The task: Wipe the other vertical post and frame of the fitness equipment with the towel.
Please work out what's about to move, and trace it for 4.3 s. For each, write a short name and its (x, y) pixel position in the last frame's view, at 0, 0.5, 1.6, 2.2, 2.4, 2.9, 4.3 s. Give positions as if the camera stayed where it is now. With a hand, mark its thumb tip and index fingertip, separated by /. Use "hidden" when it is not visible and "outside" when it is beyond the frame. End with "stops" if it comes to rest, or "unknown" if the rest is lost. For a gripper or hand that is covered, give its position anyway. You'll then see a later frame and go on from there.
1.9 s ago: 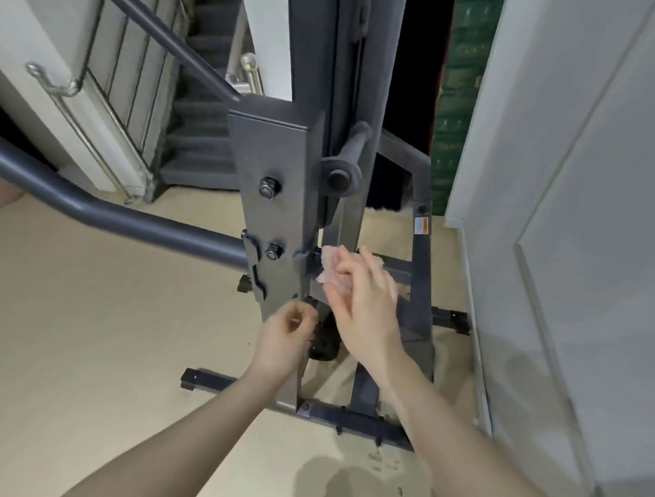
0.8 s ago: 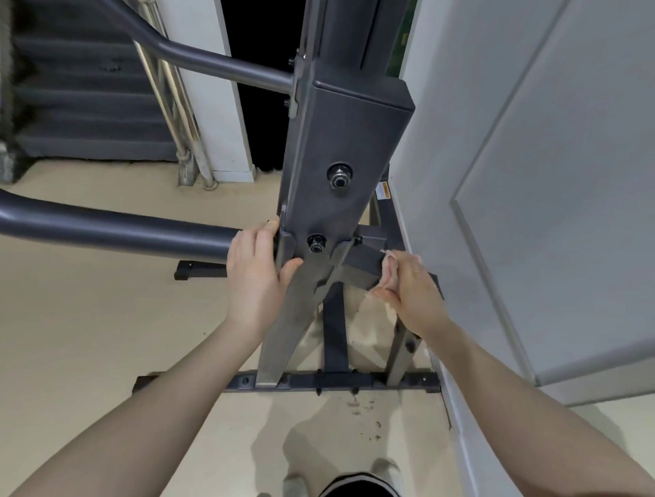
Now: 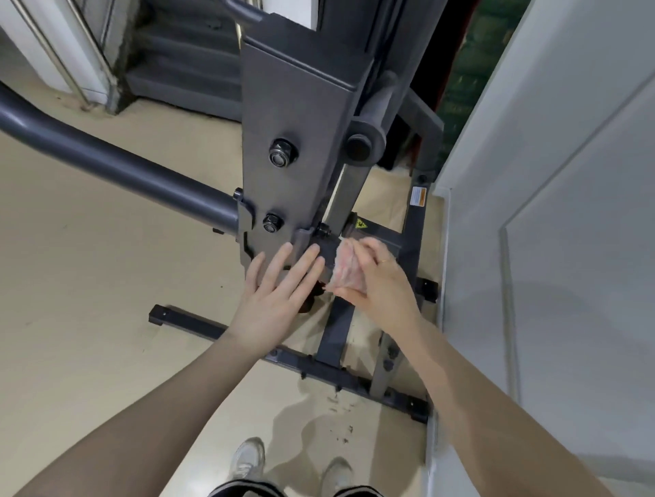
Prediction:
small pink towel: (348, 265) (353, 272) (401, 310) (388, 281) (368, 278) (374, 283) (355, 269)
left hand: (285, 280)/(314, 252) (293, 295)/(314, 253) (332, 329)/(366, 288) (318, 305)/(336, 266) (290, 295)/(313, 254) (279, 298)/(312, 263) (373, 290)/(336, 260)
right hand: (333, 289)/(351, 241) (345, 303)/(357, 257) (389, 327)/(414, 284) (349, 285)/(351, 250) (368, 295)/(356, 253) (365, 297)/(377, 258) (355, 303)/(335, 234)

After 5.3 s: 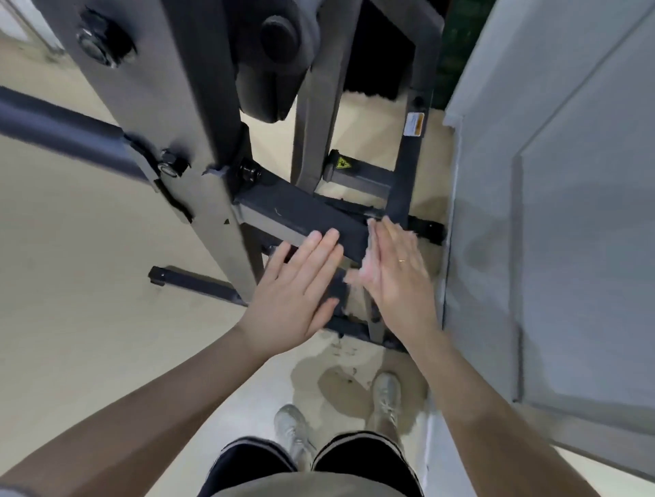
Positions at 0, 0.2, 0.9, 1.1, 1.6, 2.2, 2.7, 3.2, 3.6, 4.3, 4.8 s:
small pink towel: (368, 260) (394, 287) (396, 298) (395, 300) (394, 307) (383, 330) (382, 331) (383, 335) (380, 343) (383, 334) (385, 334)
left hand: (332, 290)/(334, 241) (336, 300)/(348, 257) (352, 290)/(355, 269) (356, 306)/(364, 285) (369, 312)/(364, 297) (369, 320)/(364, 295) (368, 320)/(374, 304) (372, 327)/(375, 305) (371, 333)/(369, 314) (372, 331)/(377, 323) (375, 343)/(379, 331)
right hand: (363, 267)/(378, 221) (373, 287)/(397, 260) (374, 294)/(390, 271) (385, 298)/(387, 279) (386, 304)/(394, 289) (375, 324)/(379, 316) (378, 327)/(382, 323) (373, 336)/(387, 323) (389, 339)/(379, 337) (375, 334)/(383, 322) (379, 340)/(385, 327)

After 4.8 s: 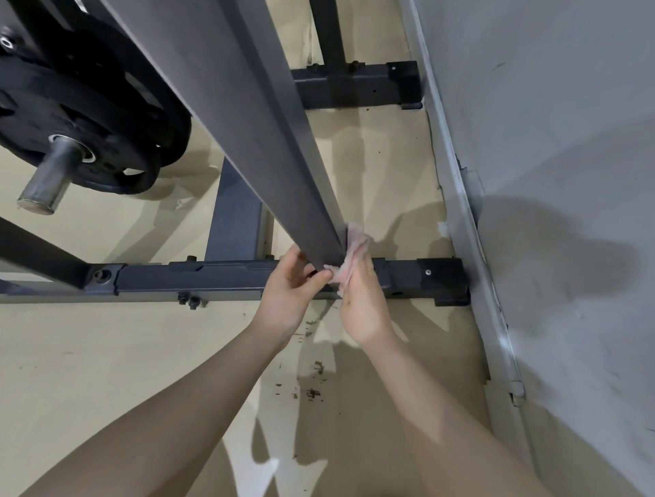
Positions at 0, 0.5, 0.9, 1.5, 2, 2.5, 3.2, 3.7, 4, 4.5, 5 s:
small pink towel: (351, 256) (412, 273) (344, 241) (333, 226) (224, 202) (237, 151) (171, 92) hidden hidden hidden hidden
left hand: (327, 274)/(328, 243) (324, 265)/(330, 249) (311, 248)/(295, 200) (223, 221)/(242, 126) (216, 240)/(236, 231) (212, 229)/(234, 197) (179, 185)/(198, 125) outside unknown
right hand: (342, 274)/(348, 242) (408, 286)/(401, 251) (344, 251)/(338, 198) (322, 219)/(306, 225) (229, 231)/(231, 209) (246, 198)/(228, 108) (207, 137)/(150, 68) unknown

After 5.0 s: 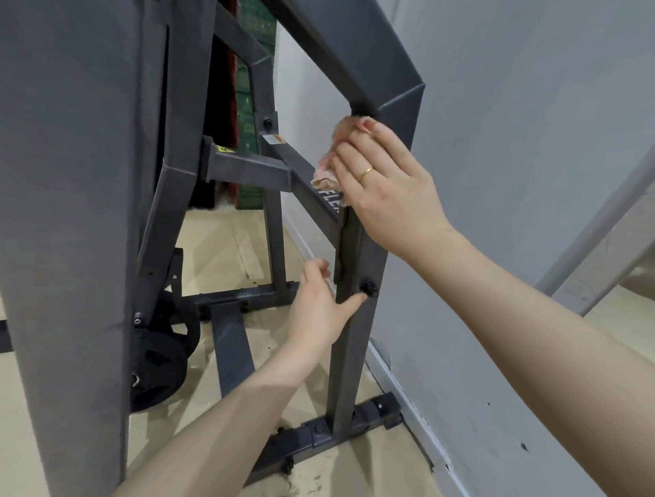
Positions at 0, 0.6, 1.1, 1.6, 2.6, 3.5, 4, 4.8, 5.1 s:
small pink towel: (341, 152) (352, 222) (335, 346) (217, 475) (193, 479) (186, 478) (231, 464) (269, 459) (252, 455)
left hand: (360, 289)/(327, 260) (342, 292)/(330, 249) (283, 374)/(276, 339) outside/(172, 482) outside/(152, 496) outside/(157, 492) outside/(186, 484) outside/(188, 481) outside/(188, 481)
right hand: (353, 167)/(341, 150) (353, 252)/(339, 228) (350, 362)/(339, 353) (213, 480)/(211, 483) outside/(145, 476) (173, 493)/(159, 470) (215, 479)/(217, 448) (263, 478)/(259, 446) (238, 476)/(229, 444)

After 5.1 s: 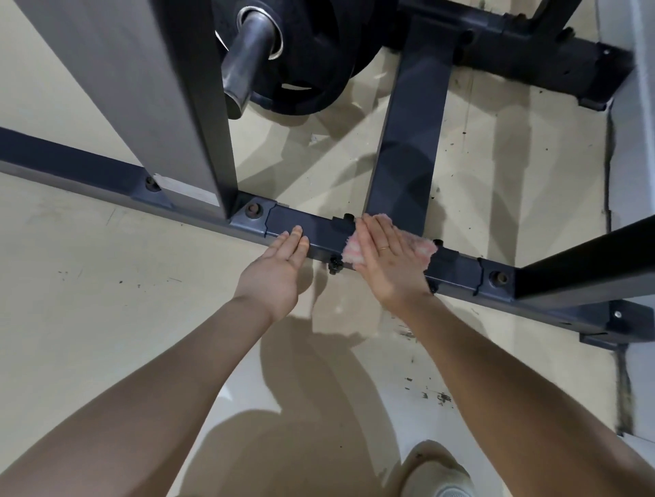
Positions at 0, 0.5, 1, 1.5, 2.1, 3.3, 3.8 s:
small pink towel: (387, 246) (412, 255) (435, 267) (456, 263) (473, 281) (555, 313) (569, 310)
left hand: (281, 272)/(305, 224) (283, 272)/(306, 225) (276, 266)/(307, 226) (340, 271)/(351, 223) (362, 288)/(386, 249) (590, 289)/(599, 245) (580, 293)/(599, 259)
right hand: (360, 257)/(366, 216) (403, 270)/(388, 229) (418, 281)/(403, 243) (439, 261)/(455, 222) (475, 294)/(475, 250) (564, 323)/(571, 294) (552, 313)/(563, 281)

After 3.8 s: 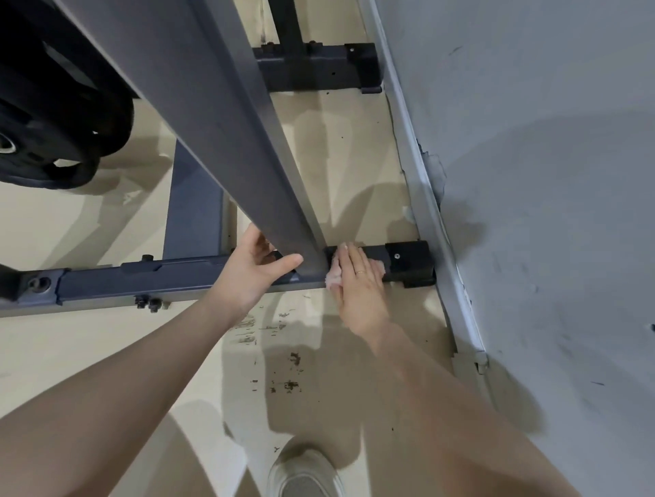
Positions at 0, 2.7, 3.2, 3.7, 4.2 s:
small pink towel: (350, 268) hidden (217, 281) (163, 275) (176, 229)
left hand: (298, 257)/(291, 226) (180, 332)/(198, 283) (130, 324)/(128, 275) (117, 307)/(121, 263) (104, 301)/(116, 260)

